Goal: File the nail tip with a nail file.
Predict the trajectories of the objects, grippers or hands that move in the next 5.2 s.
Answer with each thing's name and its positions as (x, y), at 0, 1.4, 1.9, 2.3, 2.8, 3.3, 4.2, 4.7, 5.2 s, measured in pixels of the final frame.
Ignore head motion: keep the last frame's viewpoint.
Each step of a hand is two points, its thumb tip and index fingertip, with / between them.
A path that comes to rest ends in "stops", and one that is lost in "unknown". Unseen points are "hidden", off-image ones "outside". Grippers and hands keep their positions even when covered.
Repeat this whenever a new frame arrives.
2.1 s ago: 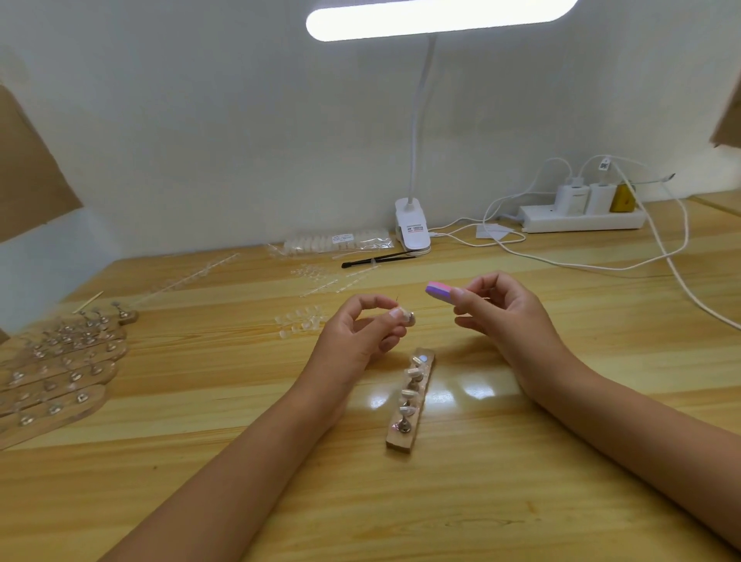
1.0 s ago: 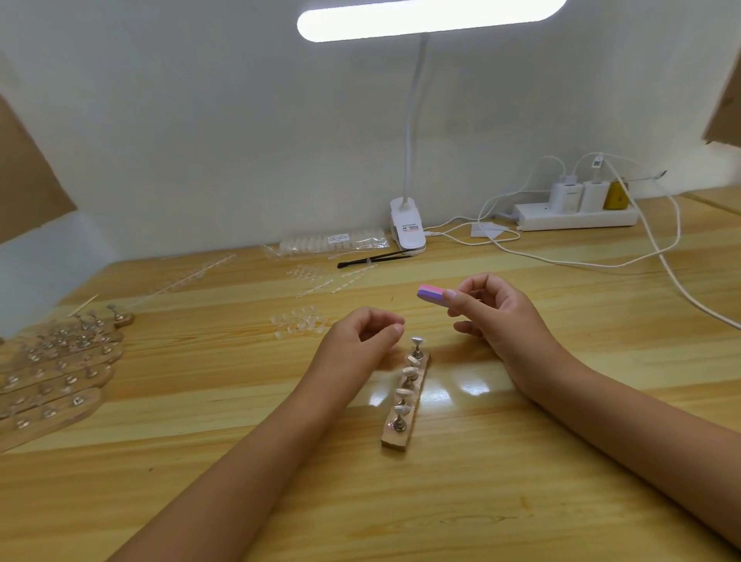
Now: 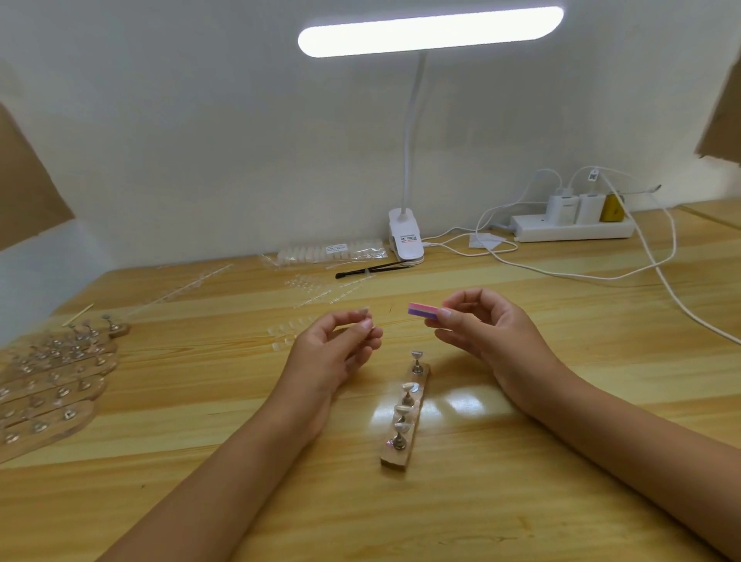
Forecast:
pink and purple nail buffer: (424, 311) (427, 319) (421, 325) (413, 338) (404, 350) (419, 328) (407, 344) stops
metal holder with nail tip: (367, 317) (411, 340) (406, 339) (400, 334) (399, 325) (403, 331) hidden hidden hidden
left hand: (369, 325)/(371, 314) (410, 337)/(407, 332) (404, 333)/(400, 337) (403, 329)/(404, 325) (397, 326)/(406, 315) (402, 329)/(414, 326) (395, 329)/(402, 327) stops
right hand: (442, 313)/(441, 305) (439, 313)/(428, 301) (434, 321)/(427, 311) (421, 327)/(413, 321) (413, 337)/(405, 329) (432, 321)/(425, 311) (419, 335)/(417, 324) stops

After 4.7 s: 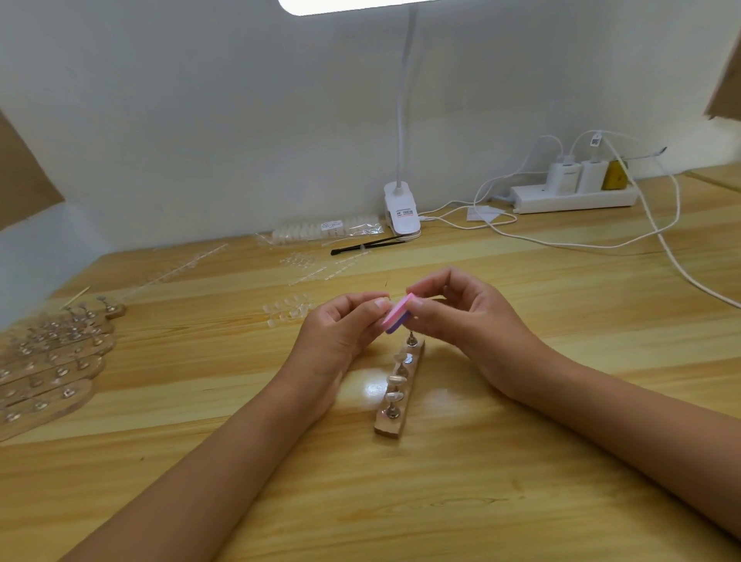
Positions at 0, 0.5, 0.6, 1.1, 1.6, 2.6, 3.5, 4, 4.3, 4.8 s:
pink and purple nail buffer: (398, 313) (400, 311) (399, 308) (399, 318) (398, 314) (404, 304) (445, 364) (470, 370) stops
metal holder with nail tip: hidden hidden hidden (391, 302) hidden hidden (387, 302) (398, 330) (404, 343) (403, 346)
left hand: (385, 302)/(389, 297) (386, 300)/(392, 297) (385, 300)/(391, 296) (382, 297)/(394, 292) (385, 300)/(400, 296) (388, 299)/(403, 292) (381, 298)/(389, 290) (391, 318)/(394, 321) (404, 334)/(403, 338) (393, 365)/(394, 361)
right hand: (412, 303)/(408, 291) (415, 302)/(411, 292) (412, 300)/(410, 290) (410, 303)/(404, 296) (413, 301)/(407, 289) (415, 301)/(408, 290) (411, 310)/(406, 302) (443, 297)/(435, 296) (443, 303)/(434, 302) (436, 325)/(427, 325)

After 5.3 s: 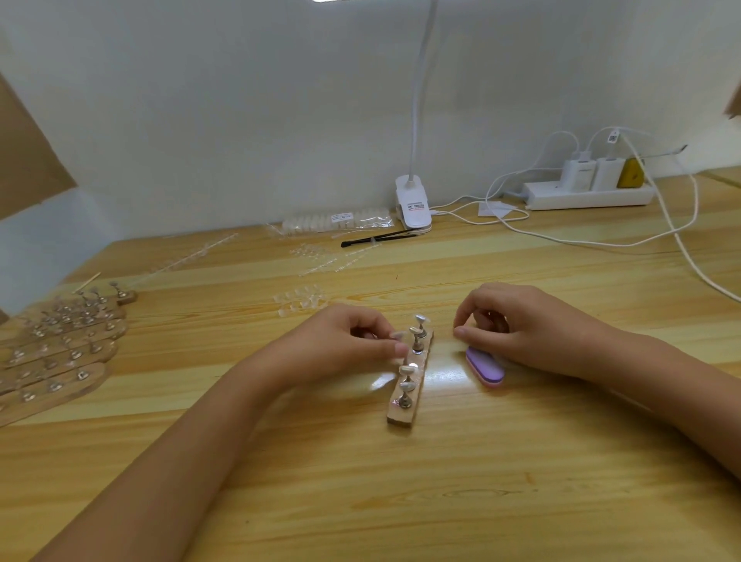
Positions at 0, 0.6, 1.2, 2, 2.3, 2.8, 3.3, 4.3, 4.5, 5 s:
pink and purple nail buffer: (485, 366) (485, 366) (461, 306) (432, 301) (430, 297) (433, 295) (439, 294) (449, 285) (445, 291) (448, 291)
metal holder with nail tip: (396, 340) (378, 270) (394, 274) (417, 289) hidden hidden hidden (435, 281) (429, 286) (427, 301)
left hand: (412, 344)/(403, 348) (371, 267)/(384, 265) (393, 285)/(403, 267) (426, 287)/(435, 279) (422, 289)/(434, 281) (420, 288)/(432, 280) (421, 288)/(429, 281) (433, 296)/(443, 283) (430, 281)/(447, 278) (427, 291)/(440, 299)
right hand: (454, 333)/(453, 329) (457, 321)/(450, 318) (464, 326)/(438, 292) (451, 296)/(428, 281) (445, 302)/(434, 283) (445, 296)/(443, 280) (454, 292)/(447, 279) (466, 279)/(455, 266) (461, 285)/(451, 269) (461, 288)/(452, 271)

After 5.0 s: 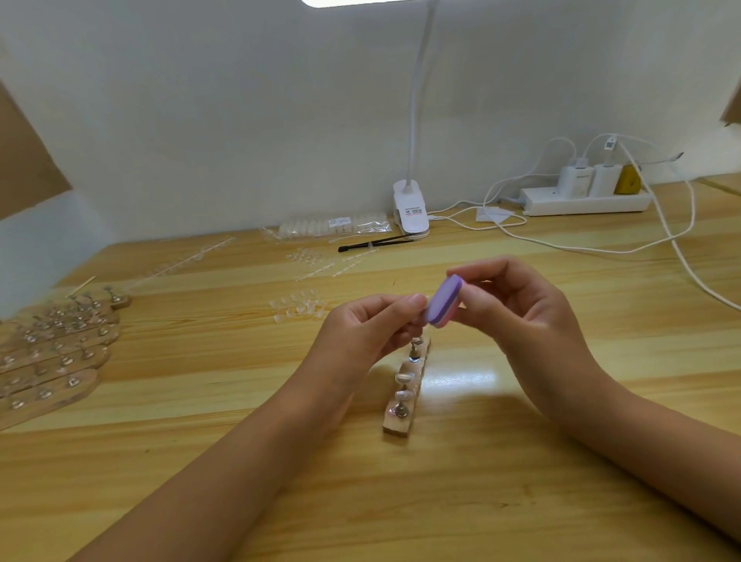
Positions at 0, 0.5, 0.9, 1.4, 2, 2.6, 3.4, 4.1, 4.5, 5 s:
pink and purple nail buffer: (445, 300) (446, 293) (451, 286) (440, 303) (440, 298) (433, 305) (437, 303) (431, 312) (442, 297) (459, 282)
left hand: (424, 299)/(436, 307) (424, 299)/(434, 304) (425, 300)/(431, 300) (425, 297)/(430, 296) (420, 298)/(427, 305) (418, 301)/(424, 296) stops
right hand: (458, 296)/(449, 278) (466, 292)/(451, 274) (473, 281)/(452, 262) (442, 321)/(446, 293) (437, 315)/(436, 281) (440, 312)/(421, 276) (437, 314)/(440, 284) (431, 313)/(434, 286) (450, 300)/(448, 276) (467, 288)/(466, 264)

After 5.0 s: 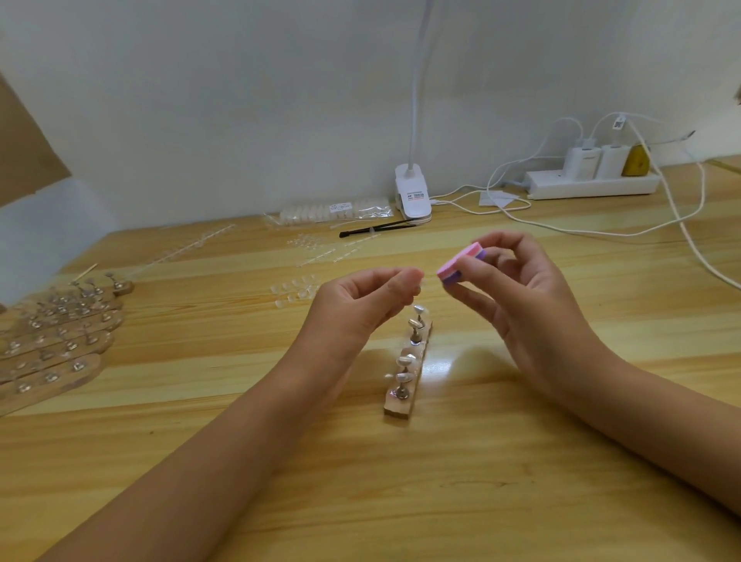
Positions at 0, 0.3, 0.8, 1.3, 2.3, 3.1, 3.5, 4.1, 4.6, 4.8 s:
pink and purple nail buffer: (461, 263) (451, 270) (437, 303) (454, 269) (452, 272) (449, 268) (440, 285) (440, 303) (443, 275) (436, 311)
left hand: (418, 277)/(425, 275) (422, 282)/(431, 281) (420, 281)/(427, 281) (423, 284)/(431, 282) (421, 283)/(427, 280) (429, 282)/(440, 272) (417, 279)/(423, 267) (425, 281)/(431, 278) (418, 282)/(429, 278) (424, 290)/(432, 287)
right hand: (469, 268)/(467, 245) (455, 275)/(453, 249) (438, 298)/(438, 276) (459, 269)/(462, 249) (462, 273)/(461, 254) (463, 268)/(444, 244) (455, 284)/(436, 259) (450, 300)/(444, 284) (454, 274)/(453, 260) (445, 298)/(442, 284)

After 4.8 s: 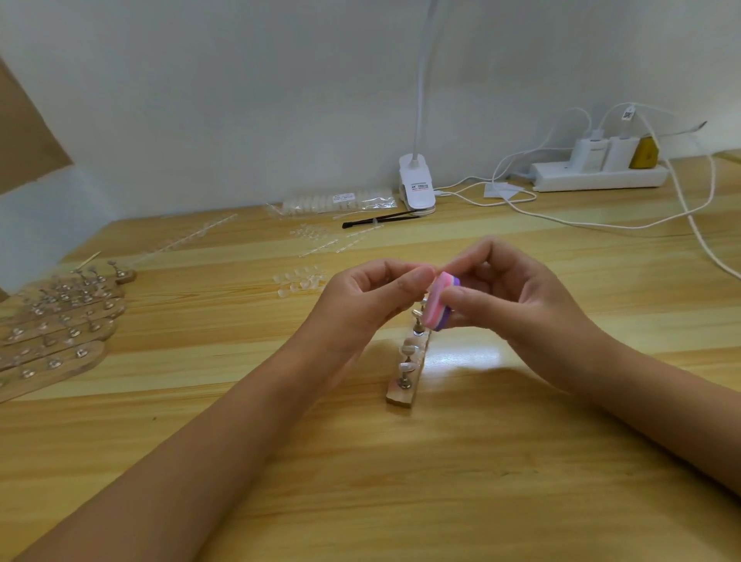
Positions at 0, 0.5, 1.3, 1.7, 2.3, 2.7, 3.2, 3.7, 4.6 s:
pink and purple nail buffer: (440, 300) (441, 268) (465, 254) (465, 258) (464, 259) (463, 261) (453, 269) (438, 287) (428, 301)
metal holder with nail tip: hidden hidden (393, 282) (416, 329) stops
metal holder with nail tip: (409, 353) (409, 353) (409, 353) (409, 353) (408, 354) (400, 346) (379, 271) (418, 281) (418, 283)
left hand: (428, 279)/(436, 277) (418, 273)/(429, 269) (390, 262)/(389, 283) (427, 315)/(419, 326) (403, 361)/(412, 351) (409, 344)/(401, 353) (383, 281)/(388, 271) (408, 274)/(429, 277) (422, 288)/(427, 278)
right hand: (450, 287)/(446, 273) (453, 270)/(452, 247) (479, 247)/(475, 237) (477, 250)/(472, 237) (476, 250)/(469, 238) (472, 255)/(467, 241) (466, 262)/(453, 248) (451, 278)/(438, 262) (429, 301)/(436, 277)

